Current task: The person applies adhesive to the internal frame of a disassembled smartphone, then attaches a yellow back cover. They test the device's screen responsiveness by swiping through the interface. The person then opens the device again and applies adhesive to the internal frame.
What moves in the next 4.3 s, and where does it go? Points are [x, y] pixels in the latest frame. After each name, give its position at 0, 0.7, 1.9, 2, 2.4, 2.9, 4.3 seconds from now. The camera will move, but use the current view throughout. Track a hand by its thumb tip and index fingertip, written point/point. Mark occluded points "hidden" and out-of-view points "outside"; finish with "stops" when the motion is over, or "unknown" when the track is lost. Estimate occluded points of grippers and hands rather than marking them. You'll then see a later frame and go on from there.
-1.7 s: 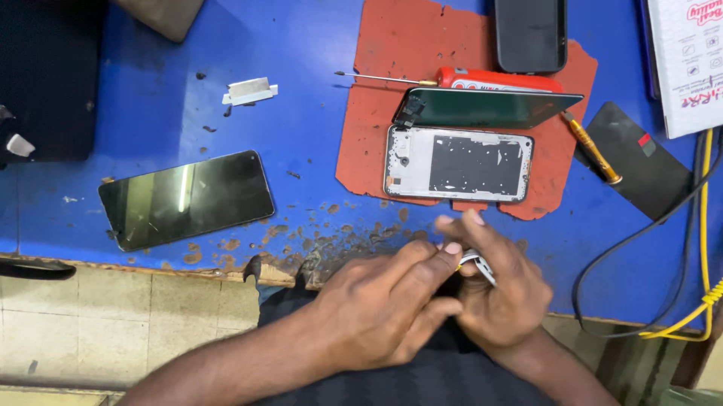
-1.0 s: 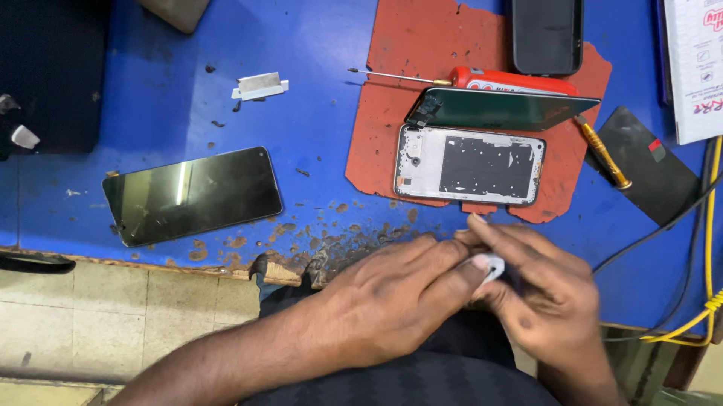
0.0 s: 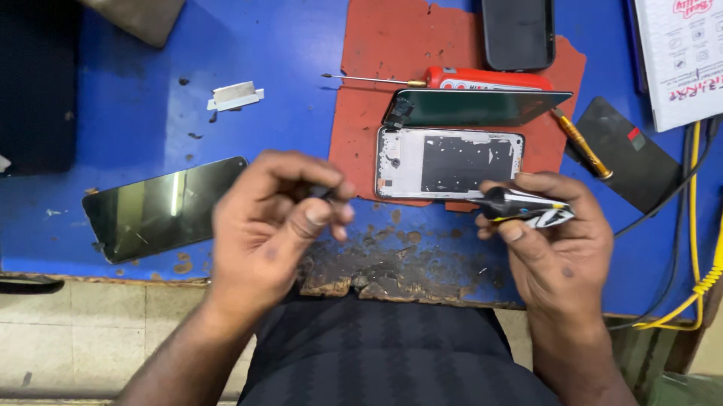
black and white glue tube: [522, 209] [479, 231] [442, 155] [441, 156] [442, 161] [440, 166] [436, 186]
left hand: [335, 204]/[338, 184] [402, 229]/[390, 224] [372, 195]/[363, 193] [369, 192]/[362, 189] [370, 195]/[362, 179] [367, 195]/[362, 177] [381, 202]/[362, 147]
right hand: [510, 224]/[525, 189] [472, 235]/[481, 202] [437, 156]/[445, 124] [436, 159]/[445, 127] [435, 166]/[446, 136] [434, 171]/[445, 140] [432, 188]/[438, 157]

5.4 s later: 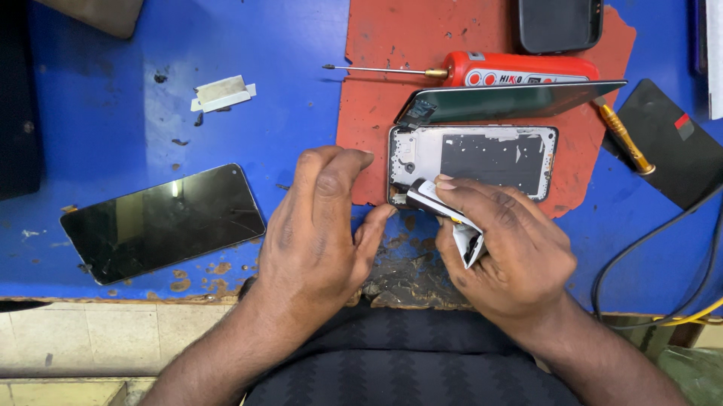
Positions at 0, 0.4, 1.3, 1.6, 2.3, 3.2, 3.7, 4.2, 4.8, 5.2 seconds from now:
black and white glue tube: [446, 212] [447, 217] [446, 226] [446, 228] [447, 228] [463, 195] [465, 195] stops
left hand: [384, 213]/[363, 155] [384, 211]/[362, 156] [384, 211]/[362, 156] [382, 211]/[362, 159] [383, 210]/[363, 157] [373, 225]/[393, 179] stops
right hand: [444, 213]/[451, 184] [444, 219]/[449, 190] [441, 226]/[450, 199] [440, 229]/[450, 202] [445, 231]/[449, 203] [469, 215]/[445, 177] [472, 211]/[451, 176] stops

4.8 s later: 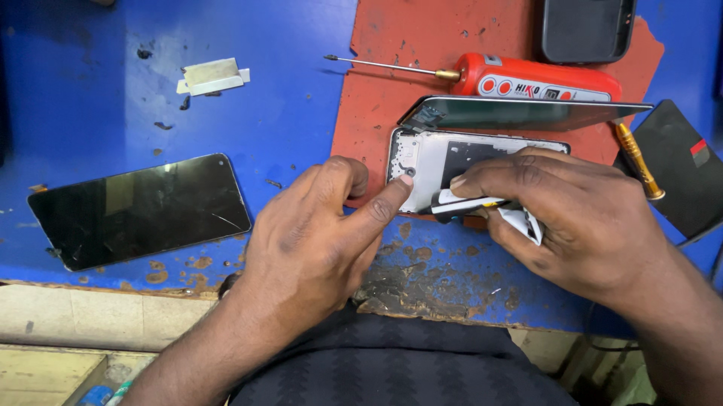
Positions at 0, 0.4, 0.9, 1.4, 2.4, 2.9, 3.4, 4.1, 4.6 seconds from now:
black and white glue tube: [482, 205] [482, 204] [491, 205] [506, 207] [542, 205] [558, 202] [580, 204] [611, 211] [622, 214]
left hand: [378, 229]/[405, 183] [377, 228]/[405, 183] [376, 230]/[405, 183] [377, 227]/[407, 183] [392, 216]/[410, 174] [391, 214]/[411, 172] stops
right hand: [486, 220]/[468, 185] [486, 221]/[469, 184] [497, 220]/[480, 182] [514, 216]/[496, 183] [541, 222]/[532, 186] [565, 220]/[549, 184] [585, 221]/[571, 188] [613, 226]/[602, 190] [626, 232]/[608, 195]

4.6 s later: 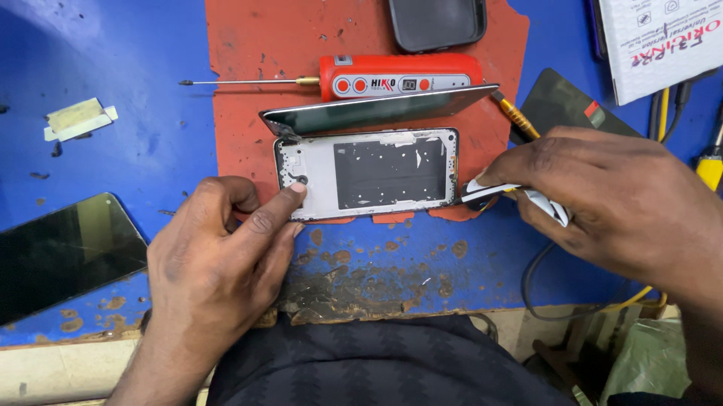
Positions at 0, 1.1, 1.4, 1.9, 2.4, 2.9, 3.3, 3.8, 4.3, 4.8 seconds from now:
black and white glue tube: [511, 192] [537, 191] [536, 189] [538, 188] [537, 185] [538, 178] [538, 175] [543, 172] [542, 167] [543, 164]
right hand: [522, 208]/[492, 176] [521, 184]/[541, 165] [518, 179]/[538, 163] [517, 178]/[537, 161] [522, 177]/[537, 157] [522, 172]/[537, 154] [523, 169]/[539, 150] [524, 165]/[541, 144] [521, 162]/[544, 142] [517, 159]/[546, 138]

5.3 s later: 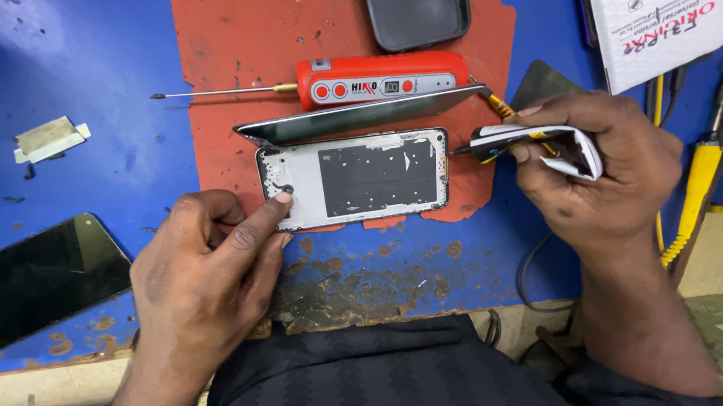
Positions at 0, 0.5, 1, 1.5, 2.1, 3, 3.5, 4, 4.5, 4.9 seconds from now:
black and white glue tube: [535, 136] [535, 131] [533, 128] [535, 121] [535, 116] [532, 113] [557, 143] [460, 200] [370, 180] [352, 176]
left hand: [282, 240]/[282, 198] [282, 239]/[282, 197] [283, 240]/[283, 197] [284, 242]/[285, 199] [285, 243]/[286, 200] [284, 245]/[284, 205] [255, 275]/[248, 232] [273, 271]/[263, 223] [274, 267]/[266, 212] [266, 262]/[263, 205]
right hand: [513, 140]/[543, 116] [511, 134]/[540, 112] [513, 130]/[542, 109] [518, 126]/[547, 102] [516, 121]/[546, 102] [516, 119]/[547, 97] [596, 147]/[561, 136] [452, 198]/[482, 162] [360, 183]/[386, 172] [343, 175]/[370, 168]

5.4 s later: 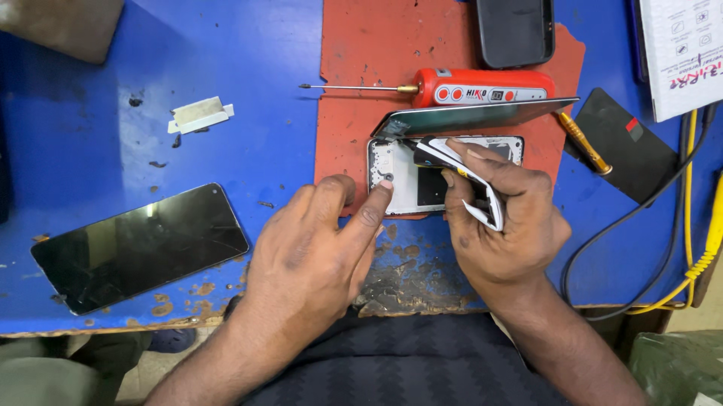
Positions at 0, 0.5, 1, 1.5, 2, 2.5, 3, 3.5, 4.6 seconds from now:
black and white glue tube: [460, 170] [465, 172] [471, 175] [473, 175] [475, 175] [483, 175] [494, 176] [501, 175] [527, 175]
right hand: [447, 173]/[484, 167] [454, 174]/[487, 167] [463, 172]/[496, 175] [464, 176]/[498, 178] [466, 176]/[498, 180] [475, 174]/[507, 181] [485, 172]/[518, 181] [495, 171]/[524, 181] [519, 168]/[550, 185]

